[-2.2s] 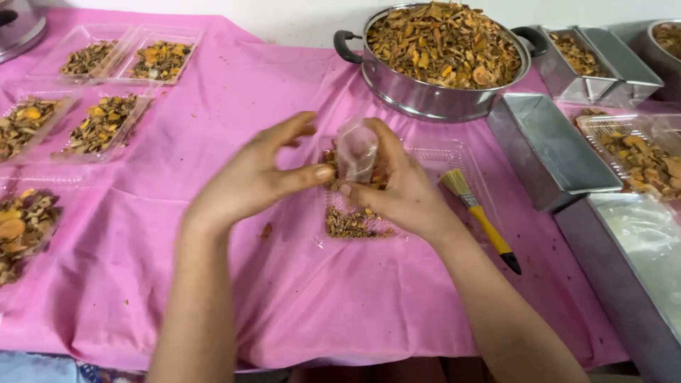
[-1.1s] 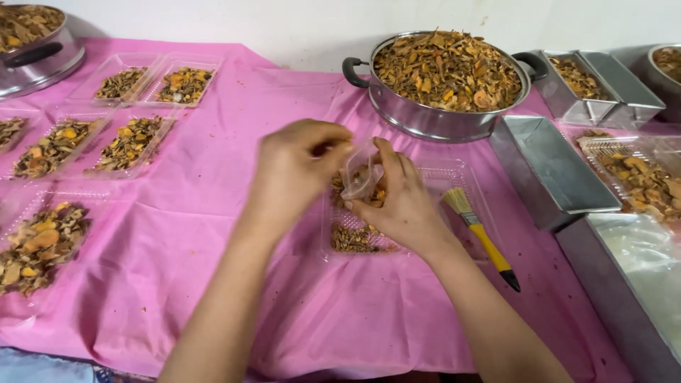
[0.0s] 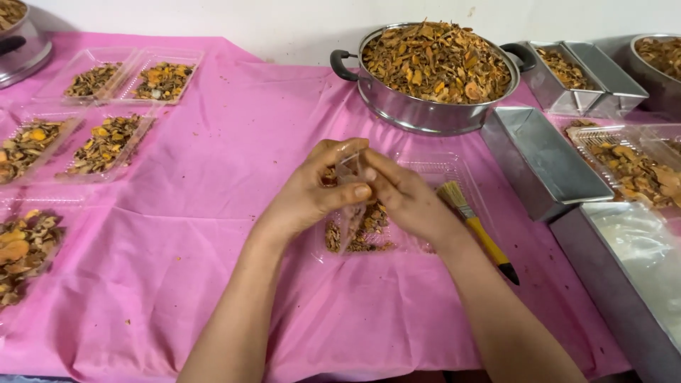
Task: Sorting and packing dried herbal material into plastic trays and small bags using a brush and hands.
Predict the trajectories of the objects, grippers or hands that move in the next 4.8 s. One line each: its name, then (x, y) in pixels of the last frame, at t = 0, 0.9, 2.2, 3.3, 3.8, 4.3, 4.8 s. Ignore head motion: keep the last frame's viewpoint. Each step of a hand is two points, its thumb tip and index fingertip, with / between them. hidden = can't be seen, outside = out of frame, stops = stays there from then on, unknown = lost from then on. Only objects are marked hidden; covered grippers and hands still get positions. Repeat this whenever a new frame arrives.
small clear plastic bag: (350, 191) (343, 163) (321, 192) (346, 178) (350, 183) (354, 178) (310, 160)
left hand: (375, 194)/(366, 140) (382, 185)/(349, 120) (353, 210)/(332, 180) (369, 202)/(339, 153) (369, 206)/(339, 157) (374, 202)/(346, 154) (344, 165)/(316, 133)
right hand: (379, 187)/(361, 151) (350, 196)/(353, 150) (376, 235)/(358, 202) (361, 185)/(355, 157) (373, 188)/(353, 165) (379, 167)/(366, 153) (331, 219)/(331, 182)

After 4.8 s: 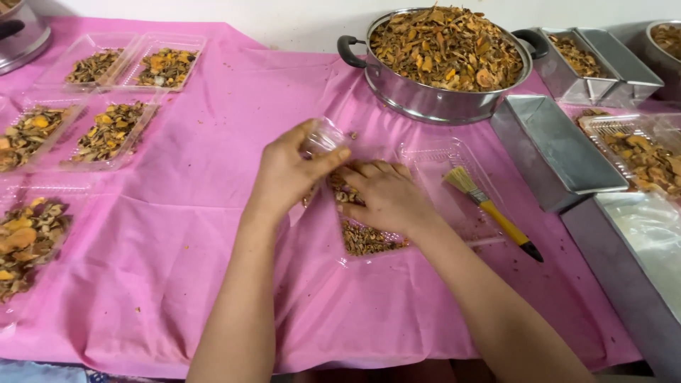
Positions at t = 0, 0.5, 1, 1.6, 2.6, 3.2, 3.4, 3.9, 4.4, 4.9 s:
small clear plastic bag: (320, 149) (341, 173) (366, 177) (364, 173) (375, 166) (375, 170) (375, 176) (343, 191) (330, 208) (300, 139)
handful of dried herbs: (345, 189) (371, 169) (381, 162) (375, 158) hidden hidden hidden hidden hidden hidden
left hand: (356, 154)/(326, 122) (359, 195)/(339, 150) (384, 199)/(361, 158) (377, 197)/(356, 153) (390, 191)/(363, 137) (391, 193)/(365, 135) (391, 194)/(371, 137) (364, 165)/(355, 119) (359, 176)/(370, 133) (324, 139)/(265, 97)
right hand: (340, 209)/(340, 172) (382, 180)/(368, 162) (385, 175)/(372, 148) (380, 169)/(366, 142) (432, 131)/(401, 106) (441, 129)/(409, 100) (425, 136)/(396, 107) (408, 155)/(368, 163) (347, 206)/(351, 170) (360, 181)/(369, 139)

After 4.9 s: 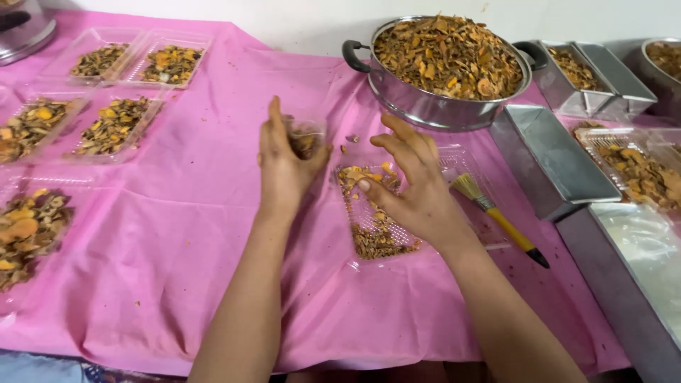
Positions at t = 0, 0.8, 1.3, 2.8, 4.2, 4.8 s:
small clear plastic bag: (303, 140) (332, 142) (349, 152) (377, 171) (381, 184) (397, 187)
left hand: (327, 141)/(271, 97) (352, 168)/(310, 112) (360, 183)/(332, 123) (381, 202)/(361, 148) (395, 206)/(375, 145) (410, 217)/(390, 147)
right hand: (362, 184)/(372, 143) (348, 199)/(357, 185) (368, 192)/(367, 184) (418, 133)/(395, 132) (394, 149)/(384, 138) (450, 129)/(418, 127)

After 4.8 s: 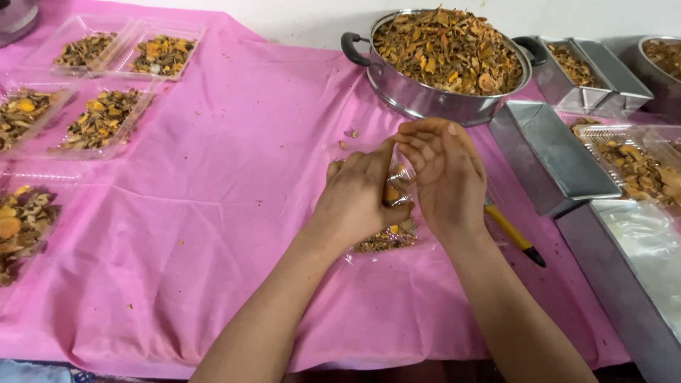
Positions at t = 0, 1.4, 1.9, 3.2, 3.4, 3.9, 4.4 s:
small clear plastic bag: (397, 183) (360, 178) (333, 235) (373, 159) (376, 167) (377, 143) (388, 171)
orange dried herb slice: hidden hidden hidden hidden hidden (405, 126) (391, 154)
left hand: (411, 213)/(389, 142) (382, 201)/(379, 125) (370, 202)/(392, 151) (351, 178)/(370, 130) (347, 176)/(369, 131) (354, 169)/(358, 121) (400, 191)/(383, 126)
right hand: (452, 123)/(419, 121) (372, 187)/(355, 160) (350, 232)/(341, 198) (392, 165)/(382, 151) (388, 183)/(385, 158) (410, 135)/(403, 142) (390, 162)/(399, 160)

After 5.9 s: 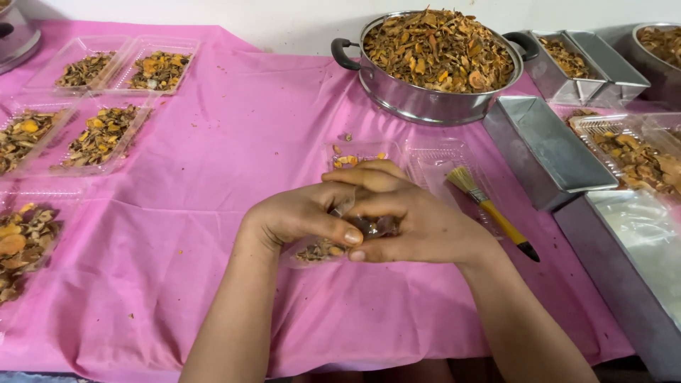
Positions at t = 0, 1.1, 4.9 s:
small clear plastic bag: (340, 236) (406, 266) hidden
left hand: (359, 239)/(379, 230) (401, 275)/(435, 247) (346, 149)/(343, 128)
right hand: (351, 259)/(337, 234) (432, 238)/(449, 248) unknown

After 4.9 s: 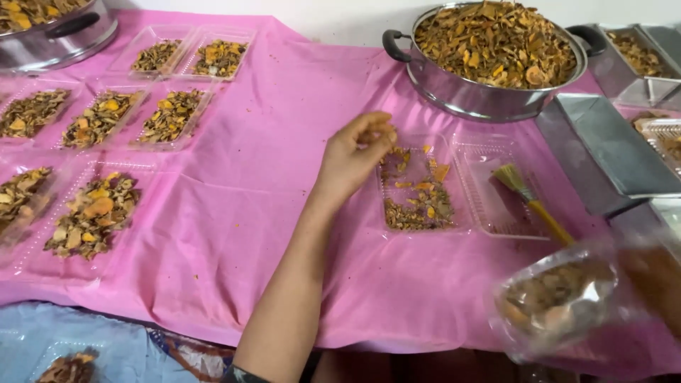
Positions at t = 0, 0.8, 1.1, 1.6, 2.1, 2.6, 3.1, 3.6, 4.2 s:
small clear plastic bag: hidden (416, 136) (386, 162) (387, 166) (390, 165) (401, 147) (413, 155) stops
handful of dried herbs: hidden hidden hidden hidden hidden (450, 134) (444, 129) (426, 148) hidden
left hand: (395, 143)/(392, 122) (437, 173)/(396, 112) (418, 151)/(404, 147) (418, 154)/(400, 151) (420, 159)/(402, 158) (426, 174)/(386, 130) (426, 185)/(399, 138) stops

